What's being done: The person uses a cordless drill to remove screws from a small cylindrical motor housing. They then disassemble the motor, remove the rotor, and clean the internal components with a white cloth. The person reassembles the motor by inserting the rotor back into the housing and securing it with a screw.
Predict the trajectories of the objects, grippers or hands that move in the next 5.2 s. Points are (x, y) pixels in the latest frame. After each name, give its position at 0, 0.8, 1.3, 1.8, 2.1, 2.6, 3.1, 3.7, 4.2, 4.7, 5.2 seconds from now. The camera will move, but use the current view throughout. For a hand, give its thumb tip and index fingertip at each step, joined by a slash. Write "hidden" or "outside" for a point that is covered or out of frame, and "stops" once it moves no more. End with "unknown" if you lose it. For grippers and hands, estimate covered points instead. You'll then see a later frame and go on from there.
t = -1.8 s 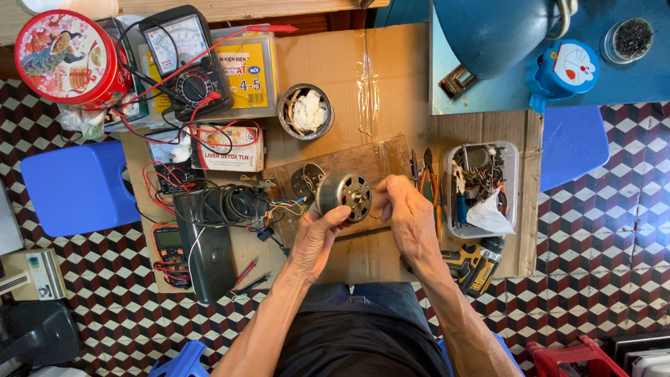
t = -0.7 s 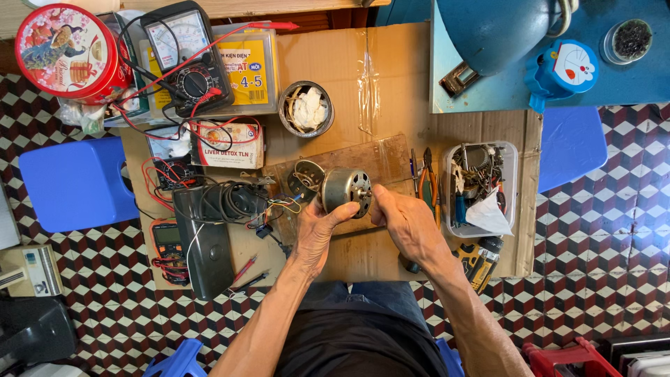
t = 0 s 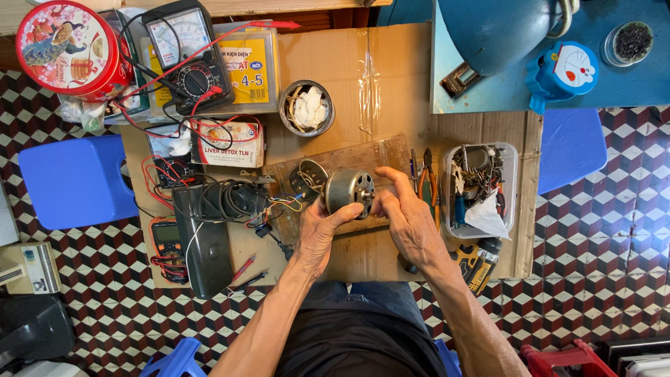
white tissue sheet: (487, 218) (487, 218) (487, 218) (487, 218) (487, 218) (487, 218) (490, 213) (517, 212) (463, 185) (515, 234) (483, 264)
left hand: (357, 210)/(352, 192) (358, 211)/(351, 191) (363, 212)/(352, 192) (364, 213)/(353, 194) (346, 208)/(347, 195) (368, 208)/(348, 189) (354, 208)/(353, 188) (336, 209)/(339, 181) (412, 234)/(406, 219) (443, 221)/(445, 222) (428, 229)/(428, 226)
right hand: (386, 193)/(381, 172) (373, 196)/(375, 199) (375, 198)/(375, 200) (379, 199)/(377, 198) (391, 195)/(393, 184) (416, 231)/(428, 214) (479, 225)/(491, 219) (529, 216)/(522, 205) (478, 167)/(476, 158) (532, 218)/(524, 210) (497, 241)/(490, 232)

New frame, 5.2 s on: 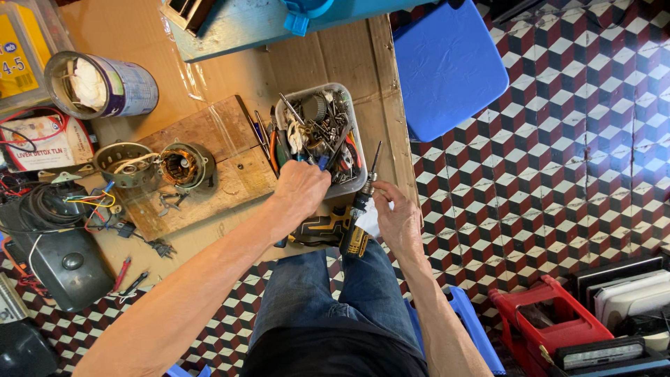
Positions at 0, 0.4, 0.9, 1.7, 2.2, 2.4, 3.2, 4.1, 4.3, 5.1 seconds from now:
white tissue sheet: (368, 218) (363, 216) (363, 217) (365, 201) (352, 194) (347, 199) (382, 163) (323, 145) (301, 132) (403, 75)
metal rotor with long shaft: (298, 117) (298, 117) (298, 117) (298, 117) (298, 117) (298, 117) (298, 117) (298, 117) (290, 93) (323, 55)
left hand: (313, 191)/(314, 188) (331, 184)/(333, 183) (349, 174)/(345, 173) (327, 170)/(330, 173) (324, 164)/(330, 168) (329, 166)/(331, 168) (326, 185)/(304, 167) (317, 170)/(305, 155) (315, 180)/(302, 161) (290, 171)/(279, 152)
right hand: (376, 191)/(373, 182) (371, 190)/(367, 183) (370, 192)/(365, 184) (365, 173)/(358, 172) (345, 162)/(341, 161) (343, 169)/(345, 165) (382, 147)/(384, 138) (309, 115)/(316, 109) (280, 95)/(293, 89) (395, 32)/(382, 36)

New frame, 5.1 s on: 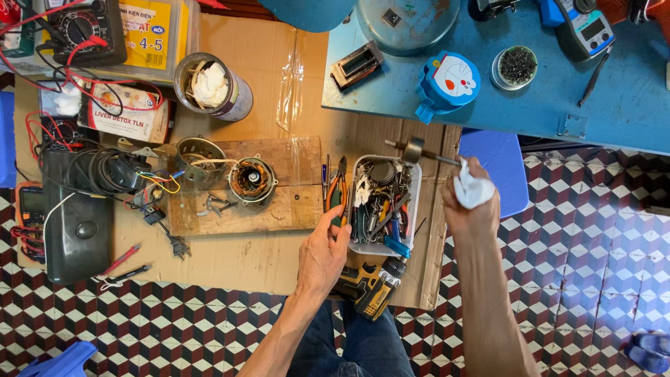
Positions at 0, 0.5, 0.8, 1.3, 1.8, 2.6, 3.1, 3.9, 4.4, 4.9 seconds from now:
white tissue sheet: (472, 188) (423, 159) (412, 205) (408, 223) (405, 240) (405, 256) (397, 206) (378, 227) hidden hidden
metal rotor with long shaft: (417, 151) (387, 149) stops
blue desk lamp: (306, 10) (306, 10) (306, 10) (306, 10) (306, 10) (306, 10) (306, 10) (306, 10) (337, 18) (371, 27)
left hand: (347, 228)/(339, 208) (398, 231)/(366, 193) (396, 229)/(372, 198) (390, 256)/(377, 226) (387, 223)/(350, 205) (388, 222)/(355, 196) (389, 219)/(353, 197) (381, 210)/(371, 181) unknown
right hand: (477, 155)/(464, 153) (427, 132)/(418, 128) (409, 178)/(405, 173) (363, 195)/(364, 187) (399, 205)/(403, 192) (396, 216)/(396, 203) (386, 200)/(396, 174) (373, 191)/(377, 174) (366, 218)/(377, 188) (344, 231)/(359, 200)

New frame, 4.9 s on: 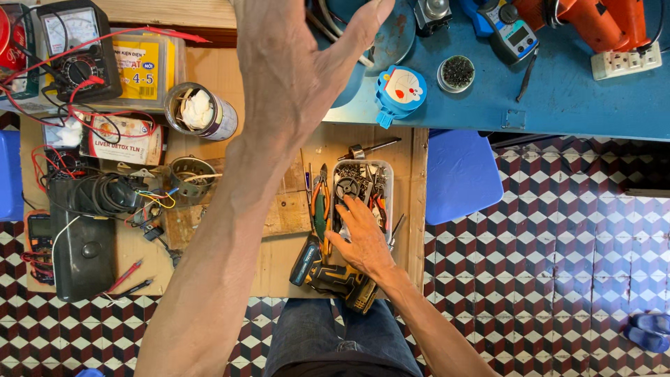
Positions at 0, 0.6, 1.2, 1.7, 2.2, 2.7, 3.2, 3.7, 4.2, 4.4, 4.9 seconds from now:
white tissue sheet: hidden (365, 245) (360, 251) (359, 232) (359, 232) (359, 232) (359, 232) (357, 233) (402, 236) (397, 224) (381, 243)
blue desk lamp: (319, 52) (304, 68) stops
red-handled long-nose pliers: (380, 212) (378, 195) (375, 195) (391, 194) (302, 192) (298, 194) stops
left hand: (370, 12)/outside (351, 207)/(353, 181) (335, 207)/(347, 189) (353, 248)/(339, 223) (320, 214)/(298, 193) (303, 156)/(282, 126) (300, 171)/(297, 144) (324, 200)/(319, 189) (369, 202)/(351, 191) (364, 206)/(345, 189) (362, 212)/(347, 197)
right hand: (329, 231)/(341, 202) (372, 197)/(380, 186) (370, 212)/(380, 204) (387, 206)/(393, 199) (368, 189)/(367, 184) (374, 190)/(376, 195) (383, 193)/(384, 197) (359, 239)/(367, 215) (415, 210)/(412, 213) (409, 206)/(404, 209) (377, 213)/(379, 207)

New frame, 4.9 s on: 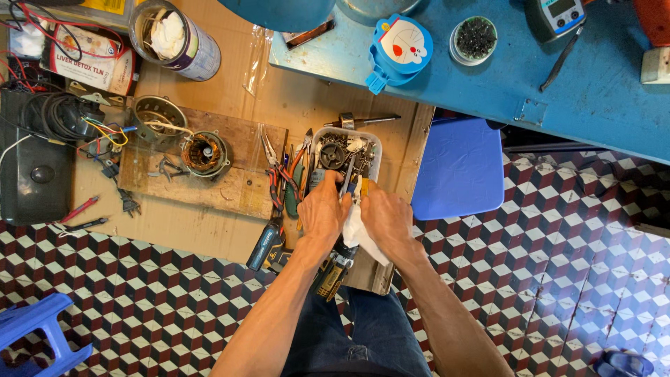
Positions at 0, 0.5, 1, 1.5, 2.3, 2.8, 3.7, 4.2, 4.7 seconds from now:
white tissue sheet: (361, 232) (363, 234) (366, 257) (376, 257) (324, 291) (291, 226) (297, 220) (280, 246) (294, 261)
blue-handled metal file: (347, 180) (347, 180) (338, 175) (297, 169) stops
yellow-handled wire stripper: (364, 183) (364, 183) (364, 183) (364, 183) (280, 171) stops
crumpled stained tissue: hidden hidden hidden (344, 201) (344, 201) (333, 206) (312, 218) (298, 238) (310, 257)
left hand: (350, 195)/(337, 176) (353, 193)/(340, 186) (345, 186)/(335, 180) (303, 180)/(306, 169) (280, 204)/(282, 191) (284, 229)/(285, 210) (287, 221)/(300, 214) (268, 242)/(274, 231) (287, 239)/(303, 238)
right hand: (366, 199)/(370, 194) (357, 186)/(365, 189) (363, 197)/(371, 200) (368, 196)/(373, 208) (323, 233)/(320, 235) (348, 199)/(354, 188) (298, 250)/(294, 240) (367, 194)/(366, 187) (333, 194)/(332, 179)

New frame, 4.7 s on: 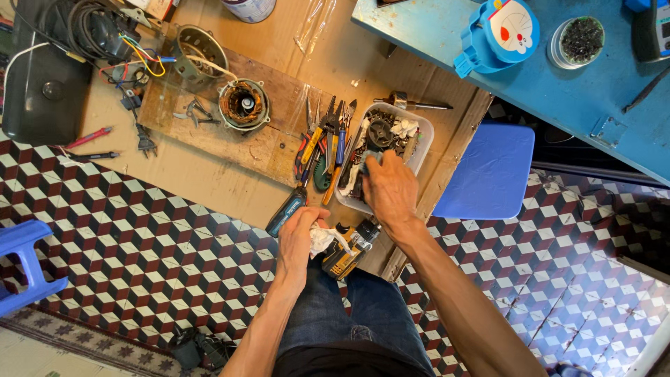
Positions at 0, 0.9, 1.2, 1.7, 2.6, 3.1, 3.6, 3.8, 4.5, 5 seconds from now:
white tissue sheet: (321, 239) (377, 233) (372, 237) hidden hidden hidden hidden hidden (340, 226) (347, 217)
crumpled stained tissue: (333, 237) hidden hidden hidden hidden hidden hidden hidden (331, 201) (337, 201)
dark flat rectangular plate: hidden (351, 154) (351, 154) (350, 155) (359, 154) (343, 167) (346, 155) (346, 156) (353, 153) (353, 153)
left hand: (313, 214)/(328, 216) (383, 202)/(370, 179) (369, 203)/(361, 178) (358, 193)/(349, 192) (357, 191)/(358, 193) (356, 197)/(356, 192) (356, 185)/(357, 185) (356, 183)/(355, 187) (354, 196)/(357, 197) (362, 197)/(360, 193)
right hand: (366, 176)/(368, 161) (362, 166)/(376, 173) (366, 168)/(383, 164) (370, 177)/(369, 164) (399, 198)/(399, 186) (389, 204)/(388, 191) (388, 194)/(391, 178) (376, 197)/(386, 173) (374, 201)/(366, 189) (374, 198)/(372, 187)

